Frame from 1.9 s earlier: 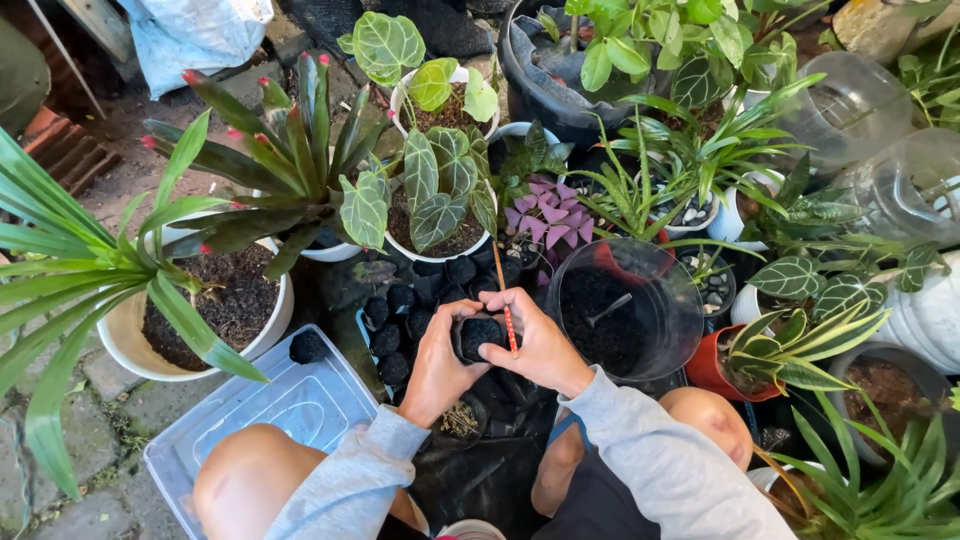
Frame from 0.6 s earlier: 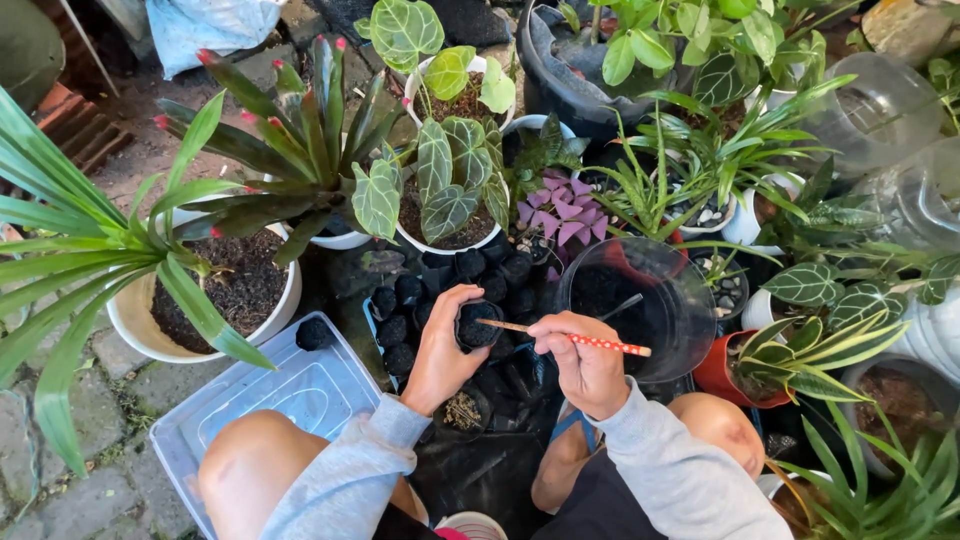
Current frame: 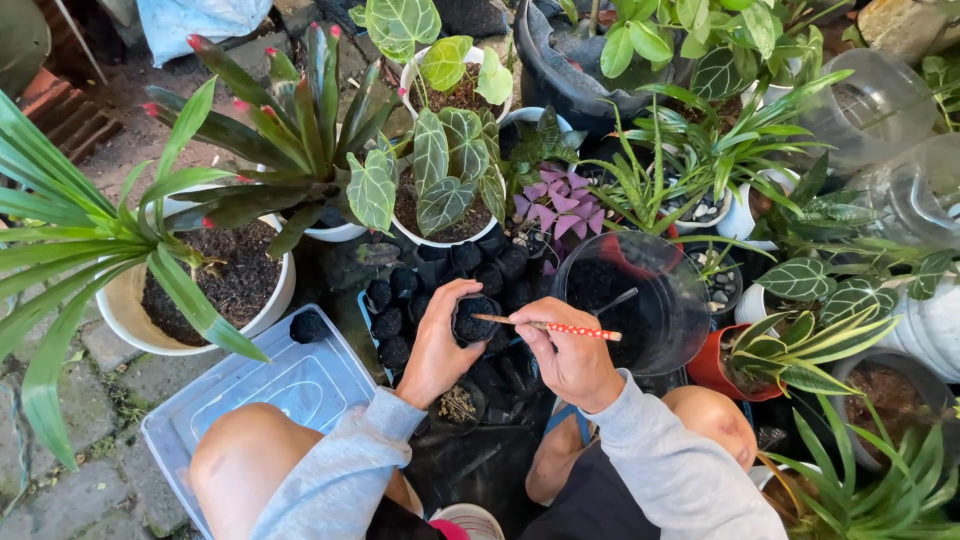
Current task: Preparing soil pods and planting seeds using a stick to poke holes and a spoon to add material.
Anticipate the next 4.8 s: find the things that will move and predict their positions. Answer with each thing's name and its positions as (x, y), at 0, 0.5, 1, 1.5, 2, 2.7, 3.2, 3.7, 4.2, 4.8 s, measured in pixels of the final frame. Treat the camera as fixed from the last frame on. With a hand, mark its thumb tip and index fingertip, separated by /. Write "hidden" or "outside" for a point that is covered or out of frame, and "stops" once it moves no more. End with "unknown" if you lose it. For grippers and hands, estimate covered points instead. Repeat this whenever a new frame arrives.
small black soil pod: (475, 320) (482, 325) (485, 329) (482, 329) (484, 329) (485, 331) (481, 328) (448, 320) (450, 326) (458, 330)
wooden chopstick with red patterned end: (546, 326) (535, 328) (533, 319) (525, 325) (529, 333) (525, 334) (611, 311) (557, 365) (521, 401) (493, 400)
left hand: (484, 339)/(482, 287) (488, 345)/(488, 294) (494, 351)/(494, 299) (497, 350)/(492, 297) (496, 350)/(492, 299) (495, 352)/(493, 300) (493, 352)/(487, 297) (467, 340)/(452, 284) (467, 343)/(450, 289) (469, 351)/(459, 296)
right hand: (525, 322)/(509, 319) (512, 326)/(503, 322) (512, 324)/(509, 317) (508, 324)/(500, 319) (501, 332)/(509, 322) (497, 337)/(511, 325) (572, 305)/(581, 302) (631, 329)/(630, 336) (522, 392)/(511, 392) (481, 394)/(476, 400)

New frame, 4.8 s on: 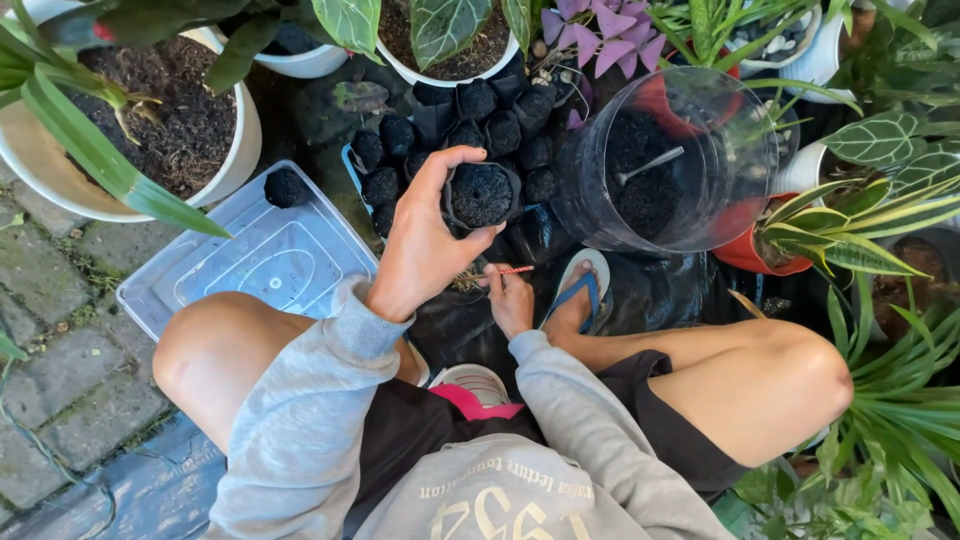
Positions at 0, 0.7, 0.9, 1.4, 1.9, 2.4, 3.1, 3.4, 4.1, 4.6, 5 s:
small black soil pod: (480, 197) (485, 200) (486, 200) (485, 202) (454, 182) (502, 208) (514, 213) stops
wooden chopstick with red patterned end: (504, 272) (502, 274) (504, 275) (512, 270) (586, 250) (692, 204) (665, 220) (659, 222) (647, 237) (654, 242) (651, 244)
left hand: (493, 223)/(484, 150) (495, 231)/(491, 160) (496, 231)/(494, 159) (497, 229)/(491, 156) (477, 205)/(459, 124) (516, 243)/(518, 166) (520, 245)/(527, 172) stops
right hand: (491, 265)/(485, 271) (488, 269)/(480, 273) (489, 268)/(481, 272) (504, 260)/(492, 270) (614, 234)/(585, 241) (726, 183)/(678, 193) (679, 208)/(643, 213) (670, 211)/(637, 216) (642, 228)/(621, 226) (650, 228)/(626, 229) (649, 230)/(625, 234)

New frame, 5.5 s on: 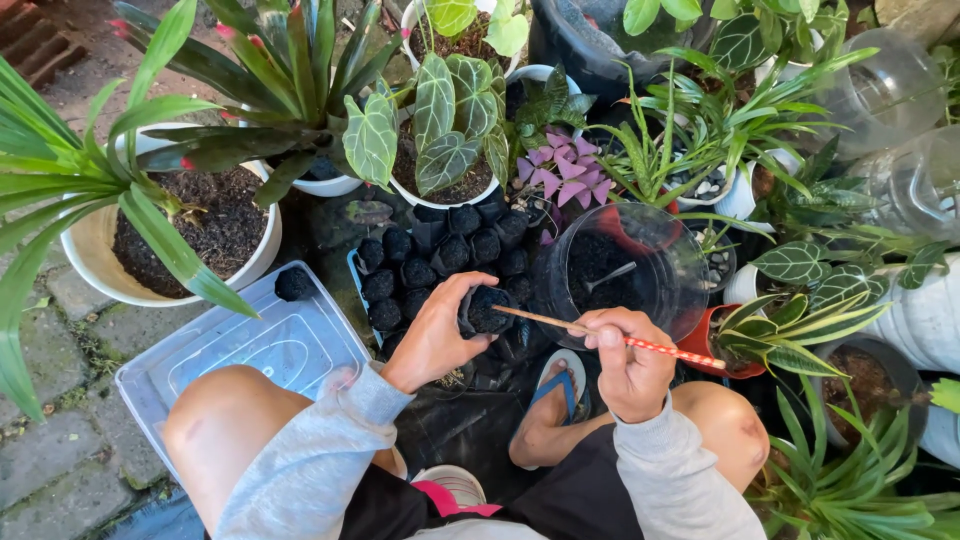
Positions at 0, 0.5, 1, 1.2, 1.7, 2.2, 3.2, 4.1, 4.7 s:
wooden chopstick with red patterned end: (607, 336) (596, 336) (595, 337) (603, 335) (646, 264) (536, 298) (513, 312) (564, 296) (527, 302)
left hand: (489, 338)/(496, 279) (490, 339)/(497, 280) (491, 336)/(498, 279) (492, 335)/(496, 277) (502, 337)/(488, 278) stops
right hand: (605, 323)/(586, 324) (591, 322)/(577, 325) (586, 324)/(572, 327) (597, 320)/(581, 323) (631, 278)/(609, 270) (485, 365)/(520, 344) (487, 375)/(503, 350) (521, 355)/(540, 342) (491, 375)/(512, 345)

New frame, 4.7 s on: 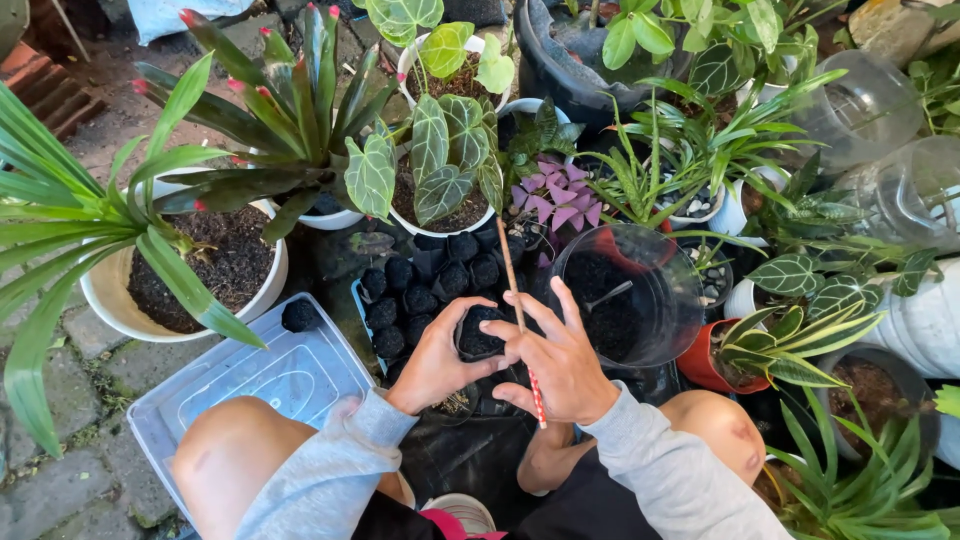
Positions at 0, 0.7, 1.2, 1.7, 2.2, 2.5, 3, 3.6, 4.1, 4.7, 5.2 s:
wooden chopstick with red patterned end: (521, 322) (503, 336) (518, 319) (514, 330) (515, 323) (516, 328) (520, 322) (517, 327) (511, 330) (517, 324) (520, 327)

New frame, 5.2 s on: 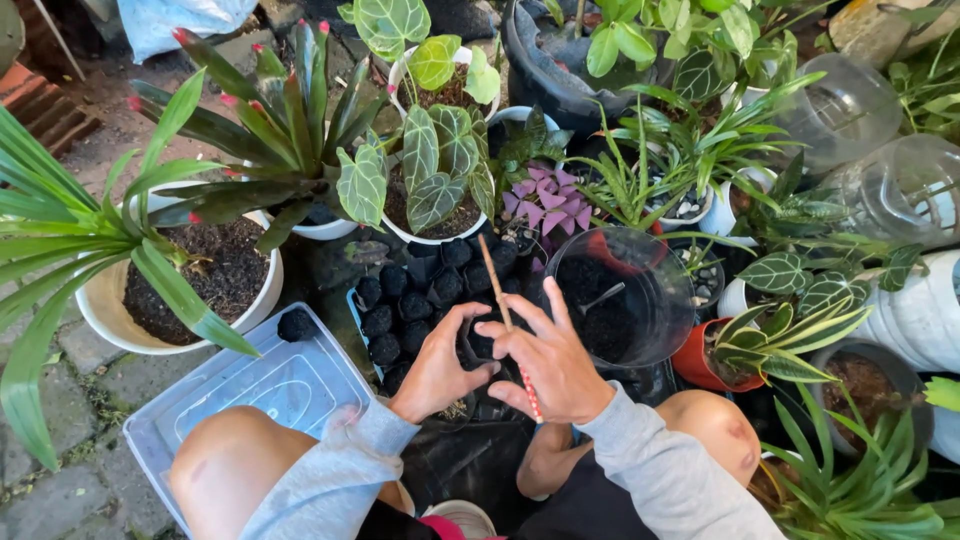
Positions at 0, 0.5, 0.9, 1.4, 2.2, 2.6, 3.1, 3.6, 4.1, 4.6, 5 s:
wooden chopstick with red patterned end: (510, 328) (507, 335) (513, 331) (528, 316) (519, 317) (516, 321) (526, 322) (517, 327) (518, 324) (510, 325) (518, 321)
right hand: (487, 393)/(499, 358) (486, 391)/(502, 367) (493, 385)/(502, 364) (501, 351)/(512, 343) (488, 366)/(507, 352) (487, 376)/(503, 357) (496, 376)/(511, 359) (492, 374)/(509, 360) (489, 380)/(506, 362) (483, 384)/(498, 357) (490, 377)/(507, 355)

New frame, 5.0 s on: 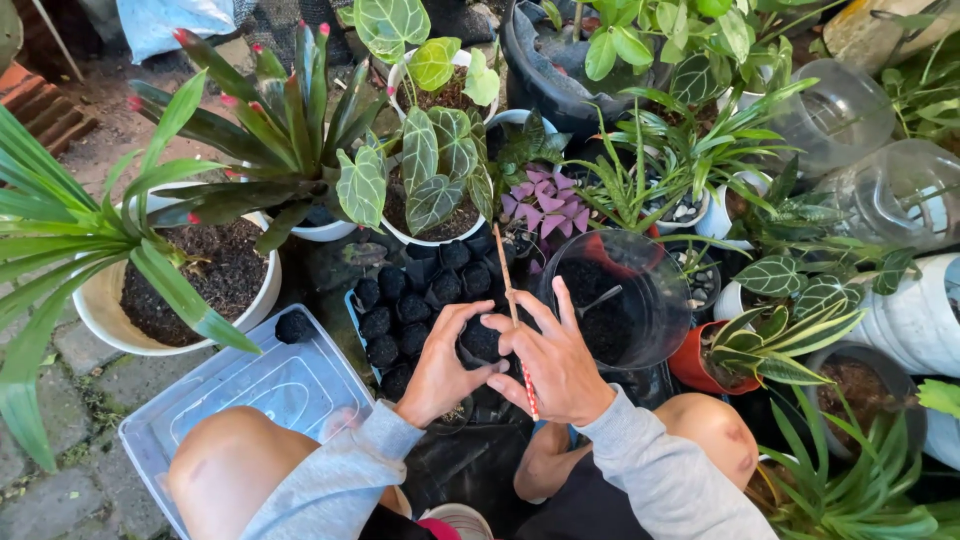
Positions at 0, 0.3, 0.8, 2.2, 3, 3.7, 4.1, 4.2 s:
wooden chopstick with red patterned end: (516, 322) (517, 324) (568, 295) (512, 326) (533, 320) (542, 314) (517, 323) (514, 326)
right hand: (489, 378)/(505, 356) (488, 379)/(505, 361) (521, 330)/(535, 340) (488, 376)/(502, 360) (504, 360)/(517, 356) (513, 351)/(522, 352) (491, 369)/(504, 359) (489, 368)/(504, 360)

